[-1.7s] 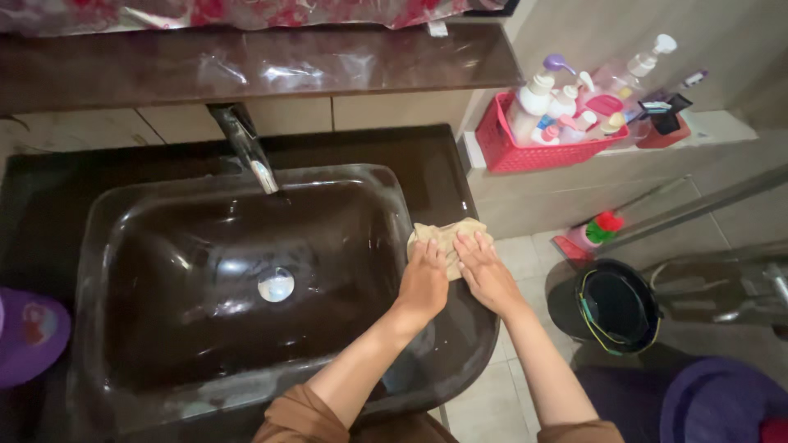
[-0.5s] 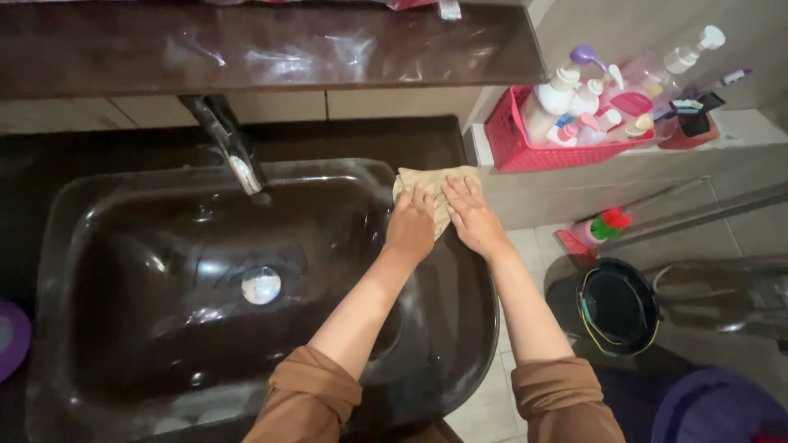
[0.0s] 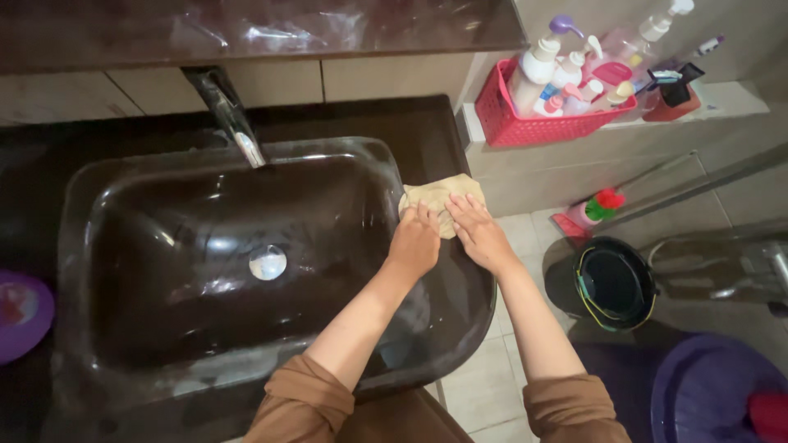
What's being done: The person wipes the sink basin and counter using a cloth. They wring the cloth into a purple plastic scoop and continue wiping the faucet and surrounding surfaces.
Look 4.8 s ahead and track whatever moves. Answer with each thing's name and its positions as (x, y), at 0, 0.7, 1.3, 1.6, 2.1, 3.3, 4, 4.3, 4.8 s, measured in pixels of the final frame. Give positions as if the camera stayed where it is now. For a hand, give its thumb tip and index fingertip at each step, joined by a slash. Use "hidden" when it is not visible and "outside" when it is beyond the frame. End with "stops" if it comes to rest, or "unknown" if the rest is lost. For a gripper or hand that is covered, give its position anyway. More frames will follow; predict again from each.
beige cleaning cloth: (442, 202) (451, 254) (455, 257) (453, 235) (452, 211) (449, 280) (456, 249) (457, 243) (465, 262)
left hand: (433, 235)/(428, 212) (442, 293)/(439, 265) (449, 291)/(446, 266) (449, 269)/(444, 254) (439, 232)/(438, 210) (433, 317)/(434, 295) (447, 267)/(447, 253) (444, 261)/(447, 242) (449, 289)/(449, 268)
right hand: (457, 225)/(447, 202) (467, 282)/(459, 257) (467, 278)/(462, 253) (464, 257)/(459, 230) (463, 227)/(456, 204) (464, 309)/(459, 282) (470, 272)/(466, 246) (472, 262)/(466, 238) (476, 284)/(470, 262)

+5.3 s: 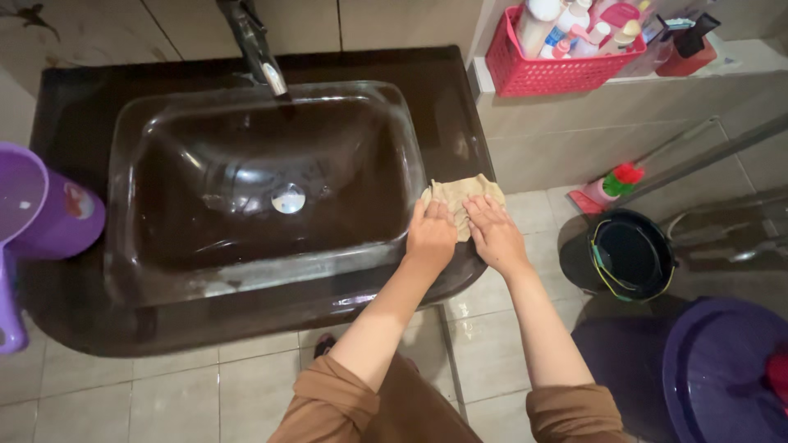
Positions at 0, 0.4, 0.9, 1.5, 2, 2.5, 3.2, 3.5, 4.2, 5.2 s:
beige cleaning cloth: (462, 201) (459, 204) (461, 203) (459, 187) (458, 183) (460, 198) (464, 215) (462, 220) (460, 208) (460, 191)
left hand: (447, 230)/(447, 214) (448, 233)/(446, 216) (448, 229)/(448, 212) (445, 212)/(447, 192) (448, 206)/(446, 190) (448, 226)/(446, 208) (453, 243)/(449, 226) (453, 247)/(449, 228) (455, 225)/(450, 205) (451, 213)/(447, 196)
right hand: (471, 223)/(465, 202) (470, 227)/(464, 205) (469, 220)/(463, 198) (468, 202)/(462, 180) (467, 199)/(461, 178) (469, 218)/(462, 196) (472, 236)/(466, 214) (471, 239)/(464, 218) (469, 216)/(464, 196) (467, 205)/(463, 183)

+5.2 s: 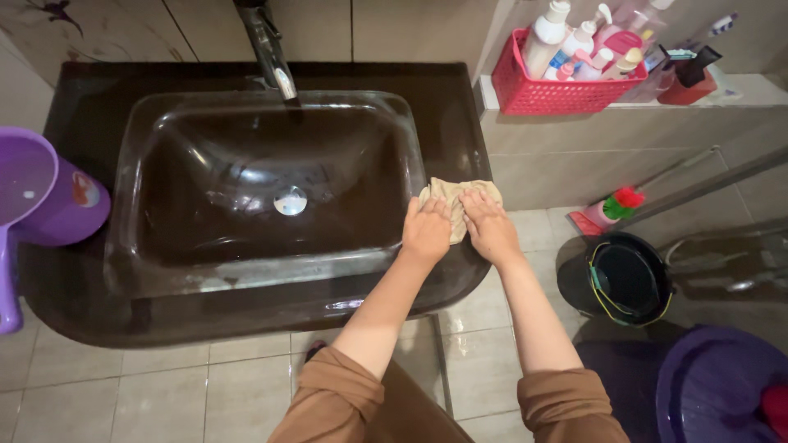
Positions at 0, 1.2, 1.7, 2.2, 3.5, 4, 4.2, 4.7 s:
beige cleaning cloth: (458, 203) (459, 239) (458, 243) (459, 205) (449, 161) (449, 168) (452, 178) (454, 219)
left hand: (449, 224)/(446, 208) (446, 266)/(446, 250) (444, 273)/(445, 247) (446, 222)/(446, 201) (441, 172)/(441, 156) (435, 190)/(438, 172) (439, 203)/(440, 185) (444, 242)/(444, 226)
right hand: (465, 217)/(461, 195) (467, 260)/(462, 238) (465, 263)/(462, 241) (465, 219)/(463, 196) (455, 173)/(455, 151) (456, 185)/(454, 166) (460, 197)/(457, 177) (464, 241)/(461, 220)

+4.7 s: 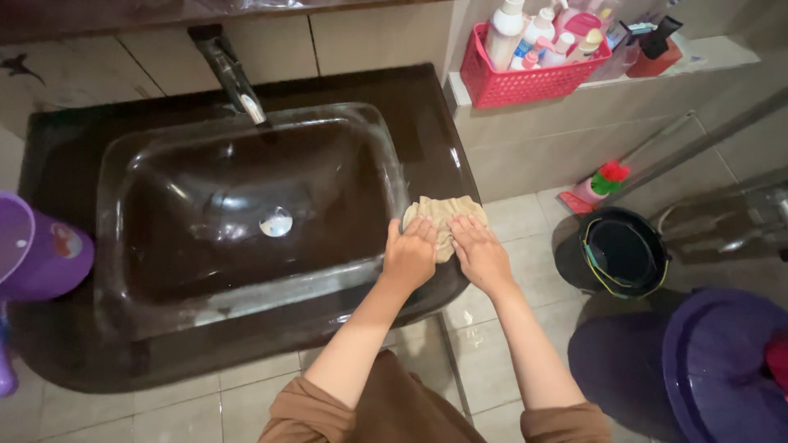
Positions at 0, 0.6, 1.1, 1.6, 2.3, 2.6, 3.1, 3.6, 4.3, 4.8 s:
beige cleaning cloth: (443, 221) (445, 256) (443, 256) (443, 252) (426, 251) (421, 256) (416, 268) (406, 274) (427, 272) (426, 269)
left hand: (436, 246)/(434, 229) (430, 280)/(433, 264) (437, 282)/(428, 277) (437, 249)/(438, 233) (423, 254)/(429, 245) (417, 258)/(423, 250) (409, 275)/(419, 266) (403, 275)/(413, 266) (426, 260)/(431, 250) (420, 269)/(425, 257)
right hand: (455, 242)/(450, 221) (452, 281)/(451, 258) (455, 278)/(451, 261) (457, 254)/(451, 230) (439, 263)/(437, 238) (431, 272)/(433, 247) (419, 289)/(425, 263) (411, 291)/(417, 266) (440, 270)/(442, 245) (429, 280)/(441, 251)

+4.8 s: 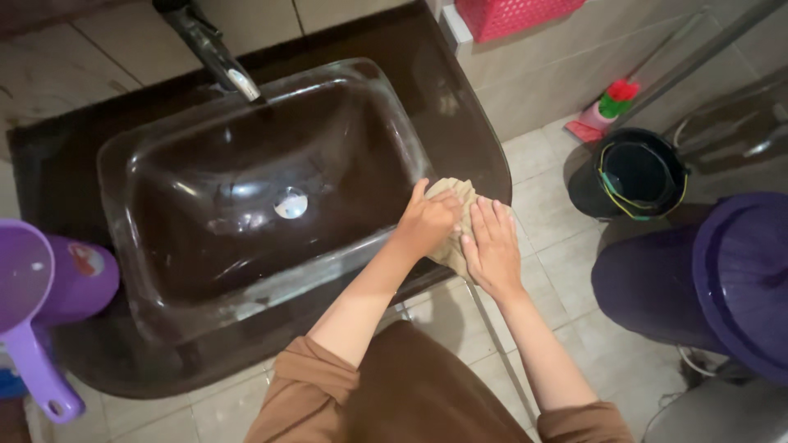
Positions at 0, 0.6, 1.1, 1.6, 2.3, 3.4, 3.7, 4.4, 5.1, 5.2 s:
beige cleaning cloth: (459, 226) (447, 233) (428, 246) (410, 250) (382, 258) outside outside (10, 264) outside outside
left hand: (452, 227)/(456, 214) (439, 244)/(449, 232) (418, 257)/(427, 244) (397, 270)/(404, 257) (378, 281)/(376, 277) outside (10, 309)/outside (51, 302)/(51, 290) outside outside
right hand: (465, 237)/(473, 205) (445, 253)/(460, 223) (419, 274)/(439, 241) (395, 287)/(418, 252) (382, 296)/(388, 269) outside outside (47, 294)/(55, 287) outside outside

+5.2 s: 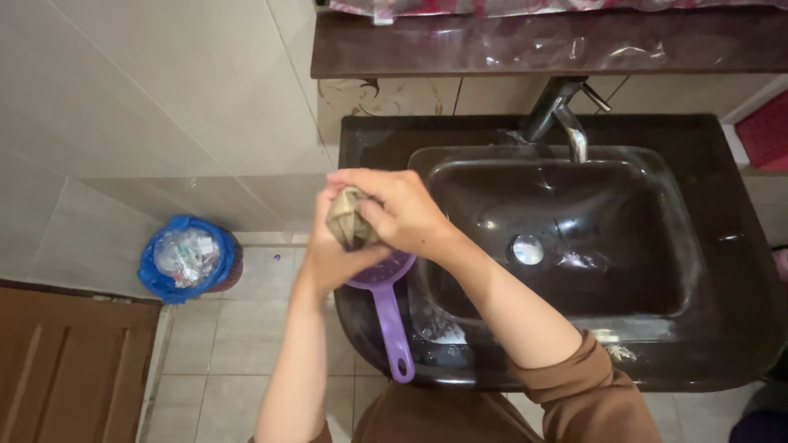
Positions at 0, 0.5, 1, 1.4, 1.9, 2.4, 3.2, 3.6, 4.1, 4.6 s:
beige cleaning cloth: (350, 218) (363, 227) (358, 228) (343, 222) (347, 235) hidden hidden hidden hidden hidden
left hand: (382, 246)/(353, 191) (363, 241)/(356, 197) (334, 238)/(348, 181) (293, 223)/(347, 195) (339, 201)/(354, 195) (349, 197)/(364, 220) (353, 201)/(360, 225) (355, 200)/(361, 225) (355, 200)/(362, 220) (355, 198)/(360, 219)
right hand: (364, 207)/(333, 174) (367, 257)/(373, 187) (337, 250)/(342, 202) (326, 235)/(344, 196) (376, 248)/(334, 218) (368, 225)/(362, 204) (371, 230)/(373, 220) (369, 232)/(372, 216) (371, 233)/(373, 219) (370, 226)/(376, 219)

